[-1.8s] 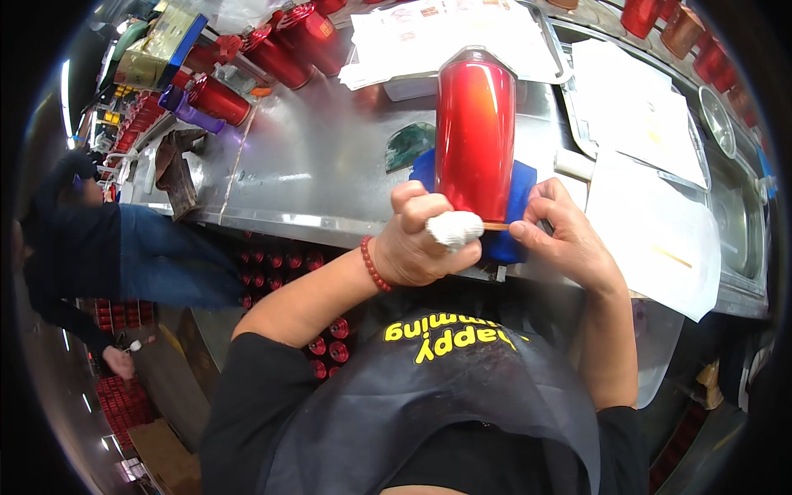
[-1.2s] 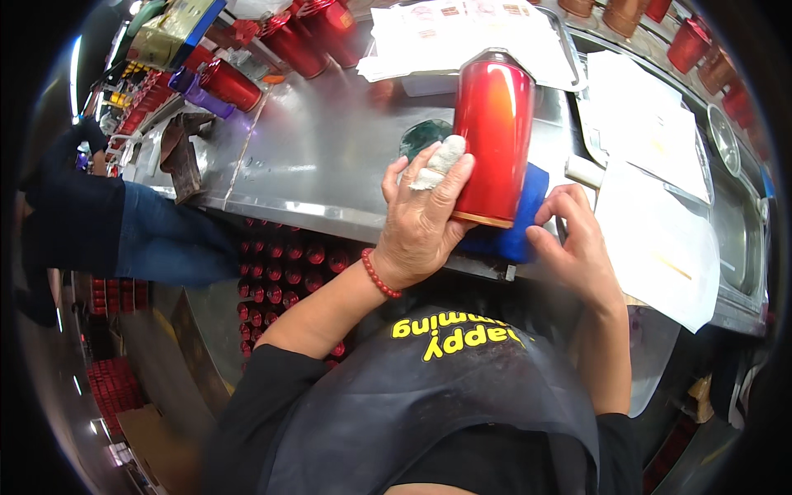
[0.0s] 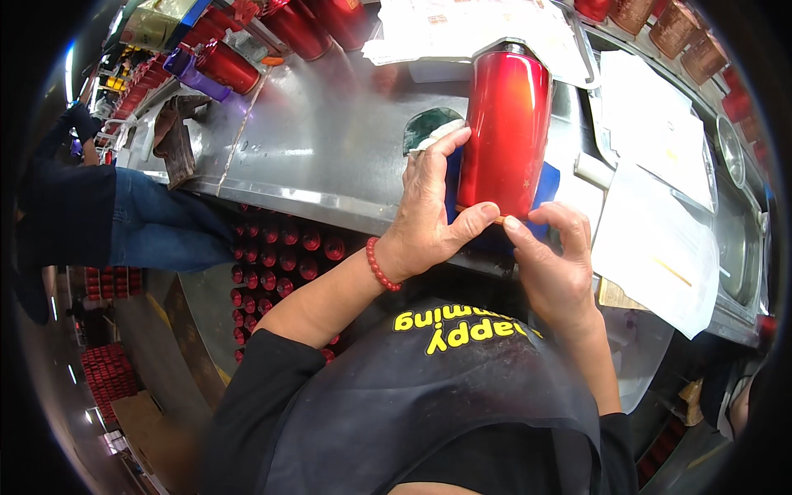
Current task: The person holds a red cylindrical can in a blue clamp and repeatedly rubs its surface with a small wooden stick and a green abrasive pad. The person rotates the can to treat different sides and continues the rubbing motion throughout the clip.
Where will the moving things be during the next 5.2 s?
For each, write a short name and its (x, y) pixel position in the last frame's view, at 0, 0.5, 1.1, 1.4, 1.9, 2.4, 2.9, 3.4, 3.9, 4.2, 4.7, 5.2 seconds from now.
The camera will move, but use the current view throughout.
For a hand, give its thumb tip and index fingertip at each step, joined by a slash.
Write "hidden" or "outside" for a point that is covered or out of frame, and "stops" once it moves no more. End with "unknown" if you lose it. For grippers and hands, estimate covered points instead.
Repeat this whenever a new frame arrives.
red metallic bottle: (504, 134) (504, 135) (508, 130) (505, 135) (505, 133) (504, 134) (510, 141) (511, 131) (513, 146) (518, 161) (515, 151) (508, 144)
green scraper pad: hidden hidden hidden hidden hidden hidden (623, 227) (583, 239) hidden hidden hidden hidden
clear decal with gold print: hidden hidden hidden hidden hidden hidden hidden hidden hidden (551, 52) (545, 40) outside
left hand: (495, 215)/(461, 131) (483, 203)/(457, 133) (482, 233)/(512, 231) (462, 227)/(479, 222) (479, 238)/(504, 233) (448, 229)/(464, 220) (445, 230)/(456, 218) (521, 249)/(546, 244) (476, 219)/(481, 159) (480, 235)/(489, 179) (463, 223)/(472, 156) outside
right hand: (530, 257)/(506, 222) (537, 254)/(517, 221) (535, 249)/(525, 212) (535, 250)/(522, 210) (540, 249)/(533, 205) (574, 240)/(566, 201) (613, 220)/(616, 173) (594, 208)/(603, 192) (609, 62)/(594, 47) (534, 5)/outside outside outside

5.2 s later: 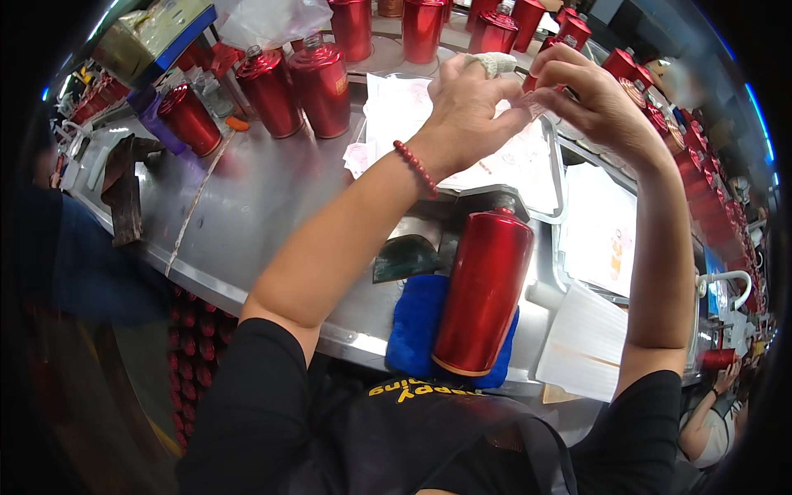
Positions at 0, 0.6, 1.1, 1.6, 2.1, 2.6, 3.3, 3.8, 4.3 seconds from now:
clear decal with gold print: (526, 130) (594, 201) (590, 207) (575, 301) (491, 298) (482, 284) (476, 292) (474, 292) (478, 287)
left hand: (528, 121)/(517, 104) (490, 247)/(487, 189) (446, 355)/(441, 289) (461, 354)/(446, 276) (459, 356)/(445, 272) (473, 330)/(492, 282) (475, 331)/(487, 261) stops
right hand: (537, 95)/(541, 92) (599, 166)/(599, 169) (604, 183)/(611, 183) (608, 297)/(625, 296) (517, 277)/(529, 271) (526, 257)/(531, 241) (493, 319)/(509, 269) (488, 323)/(510, 266) (488, 321)/(508, 263)

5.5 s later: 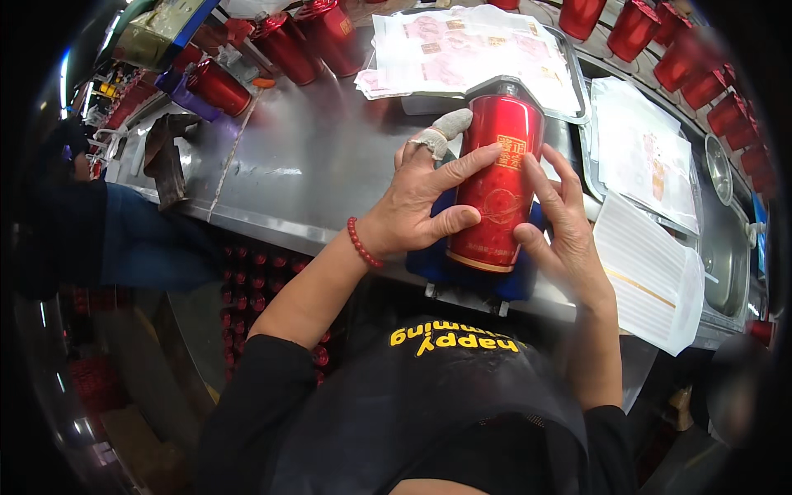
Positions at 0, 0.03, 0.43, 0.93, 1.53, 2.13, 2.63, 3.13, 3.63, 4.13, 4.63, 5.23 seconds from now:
green scraper pad: hidden hidden hidden hidden (567, 251) (501, 300) (501, 299) (501, 299) (499, 298) (572, 229) (543, 220) (550, 157)
right hand: (513, 228)/(525, 157) (511, 230)/(524, 158) (505, 239)/(524, 158) (506, 243)/(524, 155) (568, 236)/(571, 198) (513, 273)/(514, 264) (514, 271)/(514, 263) (514, 272)/(514, 263) (513, 270)/(514, 263) (558, 230)/(570, 184) (508, 232)/(540, 166) (533, 152)/(544, 134)

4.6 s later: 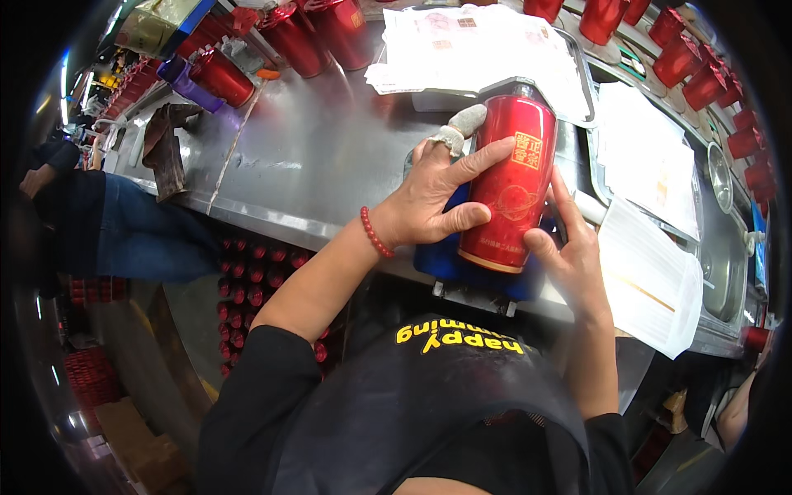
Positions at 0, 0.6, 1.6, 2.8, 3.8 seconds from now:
green scraper pad: (553, 220) (565, 158) (553, 133) (512, 261) (527, 194)
clear decal with gold print: (516, 193) (515, 192) (515, 191) (495, 185) (527, 181)
left hand: (489, 222)/(513, 146) (492, 222)/(514, 144) (436, 167)/(425, 137) (485, 265)/(452, 166) (499, 264)/(467, 168)
right hand: (519, 232)/(551, 167) (548, 152)/(560, 135) (530, 157)/(532, 144) (518, 268)/(526, 248) (529, 195)/(535, 175)

